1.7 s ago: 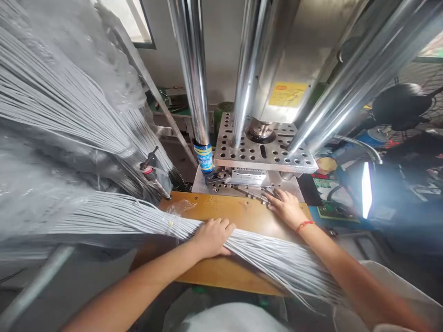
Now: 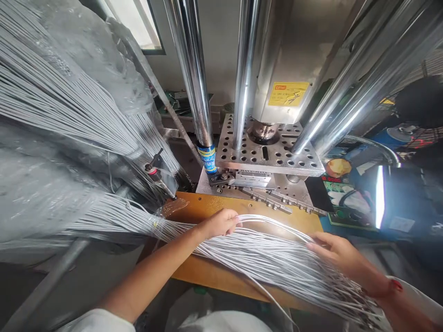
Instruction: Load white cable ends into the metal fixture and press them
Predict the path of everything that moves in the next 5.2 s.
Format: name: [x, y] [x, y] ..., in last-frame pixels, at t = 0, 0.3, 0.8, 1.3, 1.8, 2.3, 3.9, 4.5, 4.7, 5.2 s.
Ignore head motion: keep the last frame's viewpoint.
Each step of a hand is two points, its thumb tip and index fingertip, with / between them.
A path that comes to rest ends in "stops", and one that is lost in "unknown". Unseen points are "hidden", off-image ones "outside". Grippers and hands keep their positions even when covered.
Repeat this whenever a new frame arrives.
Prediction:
metal fixture bar: [267, 200] [267, 200] [267, 200] [267, 200] [267, 200] [267, 200] [257, 205] stops
small bunch of white cables: [267, 219] [249, 219] [253, 280] [237, 285] [241, 279] [249, 276] [245, 259] stops
left hand: [240, 218]/[240, 227] [239, 219]/[238, 226] [258, 280]/[254, 287] [261, 241]/[263, 253] [260, 231]/[261, 240] [266, 227]/[261, 235] [252, 213]/[252, 215] [257, 216]/[255, 215] stops
right hand: [309, 243]/[306, 242] [264, 233]/[268, 204] [273, 238]/[276, 242] [263, 245]/[252, 219] [267, 216]/[265, 219] [262, 217]/[258, 208] [268, 222]/[266, 218] [268, 223]/[265, 218] [268, 223]/[265, 218] [267, 226]/[265, 221]

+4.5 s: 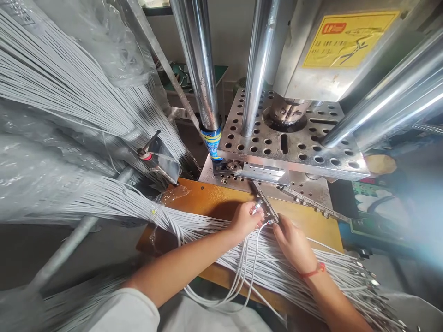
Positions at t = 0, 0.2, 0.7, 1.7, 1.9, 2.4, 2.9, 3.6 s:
small bunch of white cables: [246, 260] [246, 260] [247, 260] [247, 254] [246, 253] [245, 250] stops
left hand: [263, 215]/[261, 213] [263, 215]/[261, 213] [263, 218]/[262, 214] [254, 206]/[255, 214] [255, 207]/[254, 215] [242, 192]/[247, 198] [248, 198]/[247, 205] [248, 198]/[248, 205]

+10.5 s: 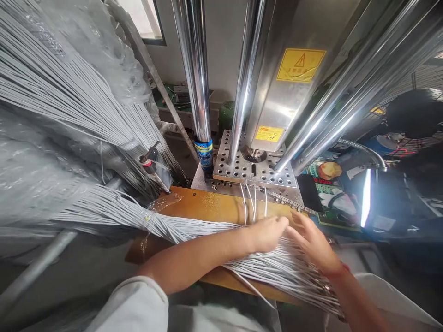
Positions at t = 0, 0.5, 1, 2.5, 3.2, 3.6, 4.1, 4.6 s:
small bunch of white cables: hidden [252, 233] [251, 224] [254, 246] [234, 282] [237, 277] [239, 270] [244, 263]
left hand: [267, 233]/[275, 229] [236, 233]/[234, 227] [231, 218]/[231, 222] [231, 263]/[216, 266] [259, 241]/[259, 251] [260, 234]/[261, 245] [263, 229]/[261, 240] [267, 225]/[264, 234]
right hand: [286, 234]/[288, 220] [263, 239]/[262, 241] [267, 237]/[274, 244] [275, 227]/[277, 231] [267, 224]/[263, 222] [268, 222]/[262, 216] [273, 214]/[266, 213] [271, 218]/[261, 212]

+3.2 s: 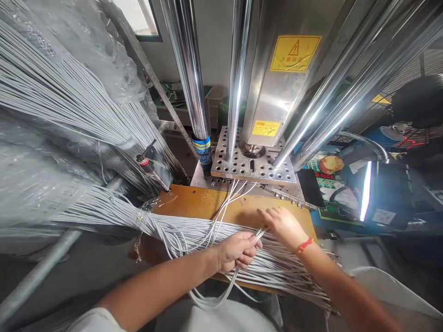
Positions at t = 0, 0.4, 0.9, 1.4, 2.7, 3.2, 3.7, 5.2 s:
metal fixture bar: [289, 197] [289, 197] [289, 197] [289, 197] [265, 205] [267, 207] stops
small bunch of white cables: [233, 277] [237, 271] [238, 265] [243, 258] [239, 262] [241, 258] [243, 259] [245, 257]
left hand: [258, 236]/[258, 246] [259, 230]/[260, 240] [262, 224]/[260, 235] [266, 220]/[263, 230] [266, 228]/[269, 234] [258, 212]/[259, 217] [263, 219]/[263, 226] [253, 209]/[254, 215]
right hand: [267, 220]/[263, 217] [268, 218]/[261, 212] [272, 209]/[265, 208] [270, 213]/[261, 207] [274, 227]/[270, 222] stops

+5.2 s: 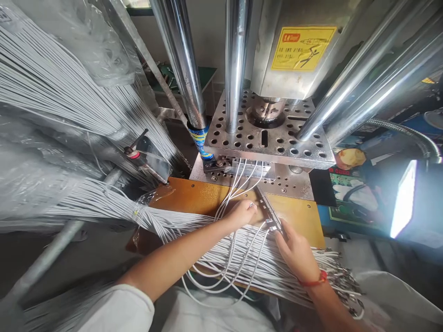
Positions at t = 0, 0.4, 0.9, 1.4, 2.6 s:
left hand: [255, 206]/[256, 213] [259, 210]/[260, 215] [259, 209]/[258, 215] [253, 198]/[251, 204] [257, 204]/[255, 211]

